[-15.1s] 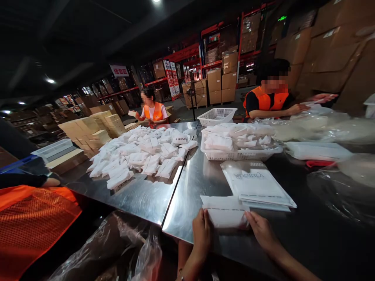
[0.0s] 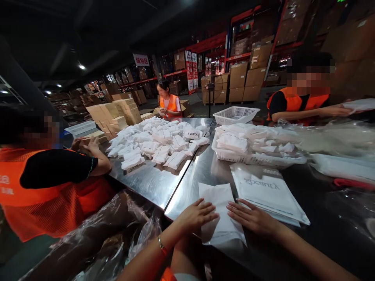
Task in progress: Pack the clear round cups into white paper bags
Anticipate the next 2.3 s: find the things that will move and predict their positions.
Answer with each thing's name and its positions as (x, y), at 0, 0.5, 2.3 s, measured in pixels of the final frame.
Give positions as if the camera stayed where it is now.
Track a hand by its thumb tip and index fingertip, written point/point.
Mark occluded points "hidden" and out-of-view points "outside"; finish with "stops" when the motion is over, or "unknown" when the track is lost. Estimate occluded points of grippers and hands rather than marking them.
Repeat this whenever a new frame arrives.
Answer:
left hand: (209, 224)/(219, 215) (207, 225)/(216, 219) (198, 204)/(199, 210)
right hand: (241, 218)/(227, 214) (243, 228)/(231, 224) (246, 207)/(246, 210)

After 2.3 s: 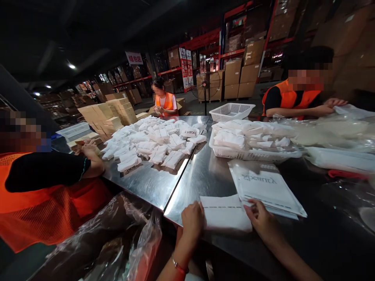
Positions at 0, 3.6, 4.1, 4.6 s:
white paper bag: hidden (266, 180) (215, 202) (210, 200)
clear round cup: hidden hidden outside (363, 233)
left hand: (197, 203)/(199, 208) (244, 178)/(247, 181) (210, 222)/(216, 216) (204, 220)/(212, 209)

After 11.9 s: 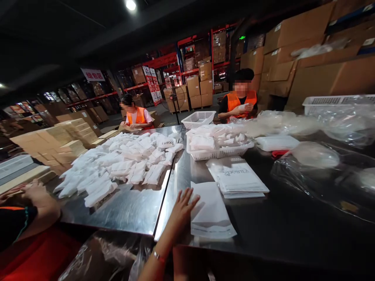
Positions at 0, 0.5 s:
left hand: (187, 208)/(199, 198) (197, 215)/(206, 206)

